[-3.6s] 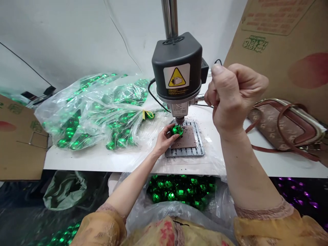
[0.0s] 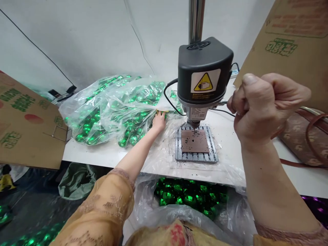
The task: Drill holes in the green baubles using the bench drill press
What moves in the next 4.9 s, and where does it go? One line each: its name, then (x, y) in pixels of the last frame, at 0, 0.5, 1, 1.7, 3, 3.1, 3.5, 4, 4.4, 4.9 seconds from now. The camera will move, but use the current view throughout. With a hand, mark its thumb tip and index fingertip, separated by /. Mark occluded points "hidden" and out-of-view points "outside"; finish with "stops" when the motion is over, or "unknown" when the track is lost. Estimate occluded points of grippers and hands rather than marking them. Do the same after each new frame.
shiny green bauble: hidden (167, 124) (186, 131) (194, 135) (195, 137) (195, 137) (195, 136) (195, 137) (190, 142) (165, 189)
left hand: (164, 120)/(166, 112) (165, 119)/(166, 117) (188, 135)/(184, 124) (197, 140)/(192, 129) (199, 142)/(193, 131) (200, 142)/(194, 131) (200, 142)/(193, 131) (200, 142)/(193, 131) (196, 146)/(190, 137) (168, 200)/(173, 195)
right hand: (245, 79)/(250, 109) (245, 81)/(250, 113) (253, 78)/(248, 110) (250, 80)/(245, 109) (246, 102)/(250, 127) (241, 106)/(249, 129) (235, 116)/(249, 136) (238, 108)/(246, 133) (237, 59)/(248, 87) (242, 53)/(244, 89)

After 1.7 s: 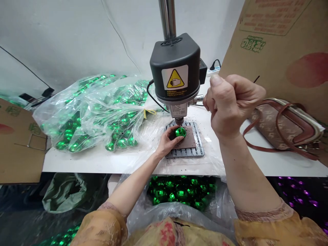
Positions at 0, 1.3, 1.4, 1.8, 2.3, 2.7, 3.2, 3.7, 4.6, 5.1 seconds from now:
shiny green bauble: (180, 133) (182, 134) (182, 134) (182, 134) (182, 134) (177, 139) (156, 188) hidden hidden hidden
left hand: (183, 137)/(179, 127) (186, 139)/(180, 128) (186, 139)/(180, 128) (186, 138)/(180, 128) (186, 139)/(180, 128) (182, 143)/(176, 135) (160, 199)/(164, 194) (145, 125)/(149, 122) (169, 131)/(168, 125) (178, 135)/(175, 124)
right hand: (215, 77)/(217, 105) (214, 98)/(222, 121) (211, 102)/(222, 124) (208, 112)/(223, 130) (210, 104)/(220, 127) (205, 56)/(216, 84) (206, 51)/(213, 86) (210, 61)/(214, 90) (209, 55)/(216, 93) (216, 55)/(216, 91)

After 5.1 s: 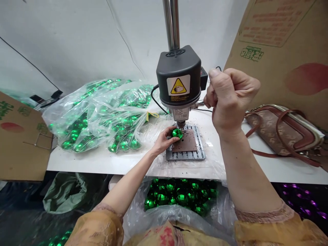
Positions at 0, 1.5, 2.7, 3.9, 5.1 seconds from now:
shiny green bauble: (177, 135) (183, 137) (183, 138) hidden hidden
left hand: (180, 137)/(177, 127) (187, 141)/(182, 132) (188, 140)/(181, 131) (166, 156)/(170, 153) unknown
right hand: (215, 67)/(215, 97) (214, 98)/(220, 123) (209, 87)/(213, 112) (211, 78)/(213, 104) (210, 81)/(216, 108)

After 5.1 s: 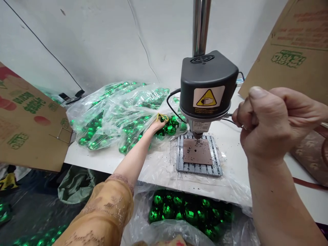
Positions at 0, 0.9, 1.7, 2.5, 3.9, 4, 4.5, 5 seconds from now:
drill press feed lever: (231, 116) (232, 119) (235, 119) (235, 118) (234, 118) (234, 119) stops
shiny green bauble: hidden (173, 142) (192, 146) (196, 145) (198, 147) stops
right hand: (250, 92)/(255, 125) (252, 93)/(256, 124) (262, 89)/(254, 121) (260, 84)/(253, 119) (256, 98)/(255, 132) (255, 105)/(255, 138) (249, 121)/(255, 147) (244, 125)/(253, 150)

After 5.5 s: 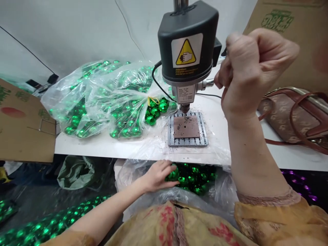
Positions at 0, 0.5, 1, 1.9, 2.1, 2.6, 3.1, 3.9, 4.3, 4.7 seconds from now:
shiny green bauble: (163, 106) (163, 106) (162, 107) (180, 121) (181, 121) (186, 123) (185, 122) (185, 123) (184, 123) (202, 185)
left hand: (177, 180)/(178, 168) (167, 158)/(170, 151) (167, 109)/(166, 102) (181, 121)/(177, 116) (183, 122)/(179, 116) (190, 127)/(184, 117) (190, 128)/(184, 117) (190, 128)/(184, 117) (189, 127)/(181, 118) (202, 197)/(208, 184)
right hand: (230, 36)/(234, 75) (228, 40)/(229, 79) (228, 40)/(232, 82) (235, 35)/(227, 83) (231, 39)/(229, 83) (233, 36)/(229, 84) (230, 68)/(232, 102) (217, 97)/(229, 117) (224, 35)/(231, 67) (228, 23)/(240, 59)

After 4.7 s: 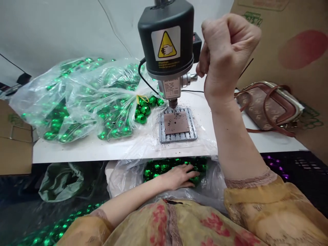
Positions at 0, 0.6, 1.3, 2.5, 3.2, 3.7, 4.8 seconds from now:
shiny green bauble: (146, 110) (144, 109) (159, 118) (176, 119) (175, 118) (175, 117) (191, 177)
left hand: (195, 188)/(200, 175) (146, 113)/(147, 106) (156, 114)/(159, 115) (179, 124)/(172, 115) (179, 123)/(172, 115) (179, 123)/(172, 115) (178, 148)/(176, 139)
right hand: (203, 20)/(215, 53) (200, 24)/(209, 62) (200, 8)/(210, 64) (203, 12)/(212, 65) (206, 59)/(211, 93) (203, 80)/(210, 103) (202, 31)/(209, 67)

